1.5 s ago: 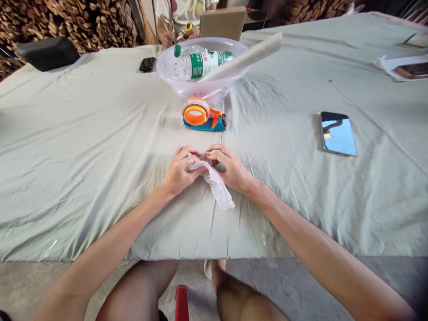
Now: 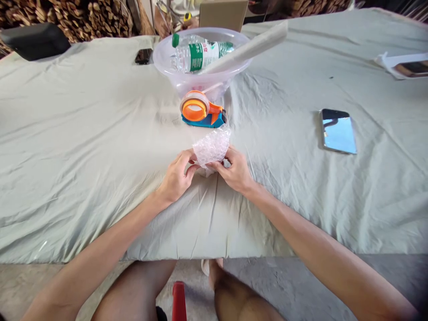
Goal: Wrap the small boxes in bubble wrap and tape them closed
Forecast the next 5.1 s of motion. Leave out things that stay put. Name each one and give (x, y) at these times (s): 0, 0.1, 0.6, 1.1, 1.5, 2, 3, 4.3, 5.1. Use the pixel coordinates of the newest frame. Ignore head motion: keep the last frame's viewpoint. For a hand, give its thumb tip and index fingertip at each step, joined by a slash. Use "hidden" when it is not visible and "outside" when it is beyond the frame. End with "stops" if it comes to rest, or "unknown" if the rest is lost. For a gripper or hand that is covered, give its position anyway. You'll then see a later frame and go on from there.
bubble wrap sheet: (211, 150) (211, 150) (208, 148) (211, 147) (209, 151) (207, 160) (206, 168) (210, 168) (206, 169)
left hand: (195, 161)/(200, 153) (196, 159)/(200, 144) (201, 165)/(203, 160) (210, 171)/(214, 159) (208, 169)/(210, 157) (208, 170)/(207, 157) (208, 174)/(209, 159) (208, 174)/(211, 160) (208, 178)/(208, 161)
right hand: (203, 159)/(210, 159) (203, 159)/(210, 154) (205, 156)/(214, 137) (213, 151)/(216, 132) (216, 152)/(207, 146) (209, 160)/(200, 152) (211, 176)/(201, 156) (220, 157)/(215, 161) (273, 224)/(270, 223)

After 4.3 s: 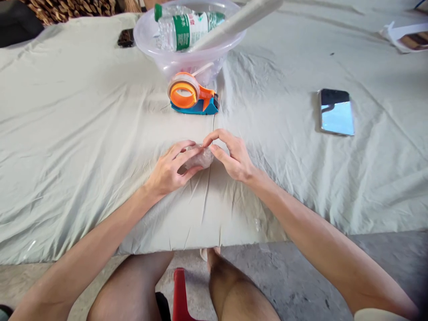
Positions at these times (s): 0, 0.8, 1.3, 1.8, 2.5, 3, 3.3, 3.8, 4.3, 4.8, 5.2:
strip of clear tape: (258, 224) (258, 224) (266, 222) (304, 261) (198, 149) (195, 148) (193, 148) (194, 147) (196, 144) (200, 143) (200, 143)
left hand: (198, 164)/(201, 149) (199, 168)/(198, 150) (199, 169)/(198, 150) (199, 169)/(199, 151) (199, 163)/(197, 150) (200, 165)/(191, 144) (198, 164)/(192, 152) (198, 163)/(198, 152) (198, 163)/(197, 158) (199, 165)/(194, 160) (199, 165)/(194, 156)
right hand: (209, 145)/(205, 150) (265, 211)/(263, 210) (268, 215)/(275, 223) (309, 251)/(297, 235) (191, 145)/(187, 125) (191, 144)/(185, 131) (188, 141)/(186, 132) (193, 142)/(188, 129) (193, 138)/(199, 130) (197, 143)/(195, 142) (200, 142)/(197, 141)

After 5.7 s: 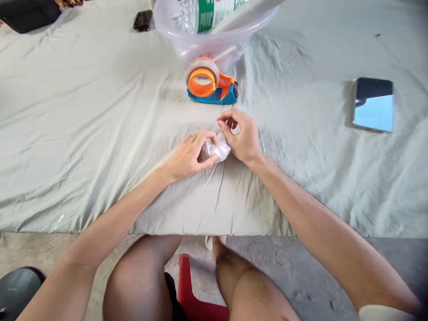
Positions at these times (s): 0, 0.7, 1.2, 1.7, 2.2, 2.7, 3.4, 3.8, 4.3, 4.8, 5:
bubble wrap sheet: (216, 148) (214, 149) (212, 147) (205, 141) (207, 142) (201, 134) stops
small cardboard box with red logo: hidden (212, 150) (211, 146) (203, 141) (205, 142) (199, 134) stops
strip of clear tape: (219, 130) (219, 134) (217, 141) (211, 135) (213, 138) (213, 130) (220, 129) (238, 116) (328, 302) (288, 228) (299, 235)
left hand: (215, 156)/(214, 142) (214, 159)/(212, 140) (219, 163)/(210, 118) (204, 146)/(208, 129) (202, 145)/(210, 130) (208, 141)/(200, 122) (204, 138)/(197, 122) (205, 142)/(197, 122) (208, 151)/(195, 122) (208, 148)/(196, 122) (208, 145)/(195, 122)
right hand: (216, 121)/(217, 124) (228, 116)/(212, 129) (220, 144)/(212, 135) (212, 138)/(209, 139) (215, 138)/(215, 142) (217, 136)/(208, 130) (237, 123)/(227, 127) (239, 110)/(234, 113) (296, 259)/(309, 265) (285, 226)/(290, 229) (292, 233)/(295, 232)

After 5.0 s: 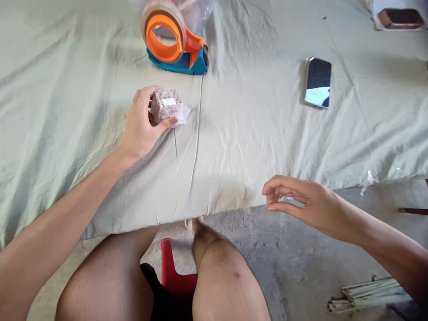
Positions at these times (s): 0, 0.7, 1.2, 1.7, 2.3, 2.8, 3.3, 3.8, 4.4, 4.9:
bubble wrap sheet: (169, 107) (169, 107) (169, 109) (169, 107) (170, 108) (172, 105) (172, 108) (174, 105) (183, 113) (179, 111)
small cardboard box with red logo: (167, 105) (165, 105) (167, 107) (166, 105) (167, 106) (170, 106) (169, 106) (174, 98) (179, 103) (176, 94)
strip of clear tape: (268, 202) (248, 192) (251, 197) (249, 196) (248, 191) stops
left hand: (179, 122)/(162, 93) (179, 123)/(163, 93) (176, 124)/(162, 94) (172, 124)/(162, 93) (177, 123)/(162, 94) (178, 121)/(164, 83) (168, 115)/(171, 84) (169, 113)/(171, 90) (144, 110)/(142, 104) (166, 113)/(166, 82)
right hand: (261, 201)/(263, 199) (260, 191)/(246, 172) (250, 194)/(247, 143) (244, 184)/(243, 150) (254, 197)/(255, 163) (242, 102)/(229, 77) (178, 121)/(171, 102) (188, 106)/(188, 95) (192, 98)/(191, 104) (191, 103)/(185, 99)

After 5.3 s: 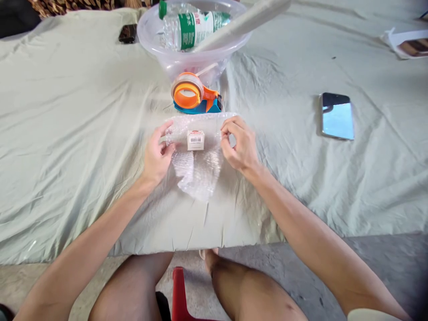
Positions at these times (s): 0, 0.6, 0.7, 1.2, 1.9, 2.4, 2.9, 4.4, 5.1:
bubble wrap sheet: (198, 155) (210, 165) (211, 164) (199, 152) (206, 151) (204, 158) stops
small cardboard box with red logo: (195, 140) (206, 150) (206, 150) (210, 145) (244, 128) (243, 123) (241, 115) (202, 141) (201, 136)
left hand: (173, 143)/(173, 125) (188, 165)/(199, 164) (189, 167)/(200, 165) (189, 158)/(188, 132) (188, 157)/(185, 139) (188, 162)/(191, 138) (186, 160)/(187, 134) (175, 147)/(176, 125) (180, 149)/(174, 128)
right hand: (219, 136)/(223, 141) (196, 160)/(193, 139) (194, 162)/(195, 138) (210, 155)/(197, 135) (243, 134)/(236, 115) (239, 136)/(236, 115) (230, 125)/(238, 102) (210, 146)/(207, 121) (209, 149)/(202, 123)

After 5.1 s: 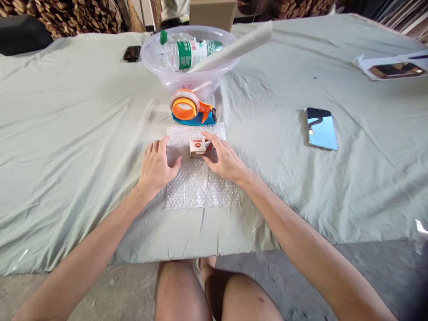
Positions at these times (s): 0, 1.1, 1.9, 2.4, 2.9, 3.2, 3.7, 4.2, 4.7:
bubble wrap sheet: (200, 167) (201, 169) (195, 168) (193, 168) (198, 171) (200, 172) (193, 173) (187, 181) (188, 185)
small cardboard box with red logo: (197, 146) (197, 150) (192, 158) (192, 156) (191, 154) (193, 154) (193, 155) (187, 160) (185, 160)
left hand: (177, 158)/(172, 139) (182, 152)/(183, 143) (186, 153)/(185, 141) (189, 154)/(191, 145) (193, 156)/(178, 134) (196, 158)/(176, 135) (197, 158)/(191, 144) (193, 156)/(184, 150) (190, 160)/(192, 148)
right hand: (205, 158)/(198, 134) (213, 140)/(209, 136) (196, 160)/(189, 160) (196, 158)/(190, 160) (198, 153)/(202, 140) (198, 153)/(197, 137) (194, 160)/(191, 143) (192, 161)/(192, 145) (189, 162)/(188, 157)

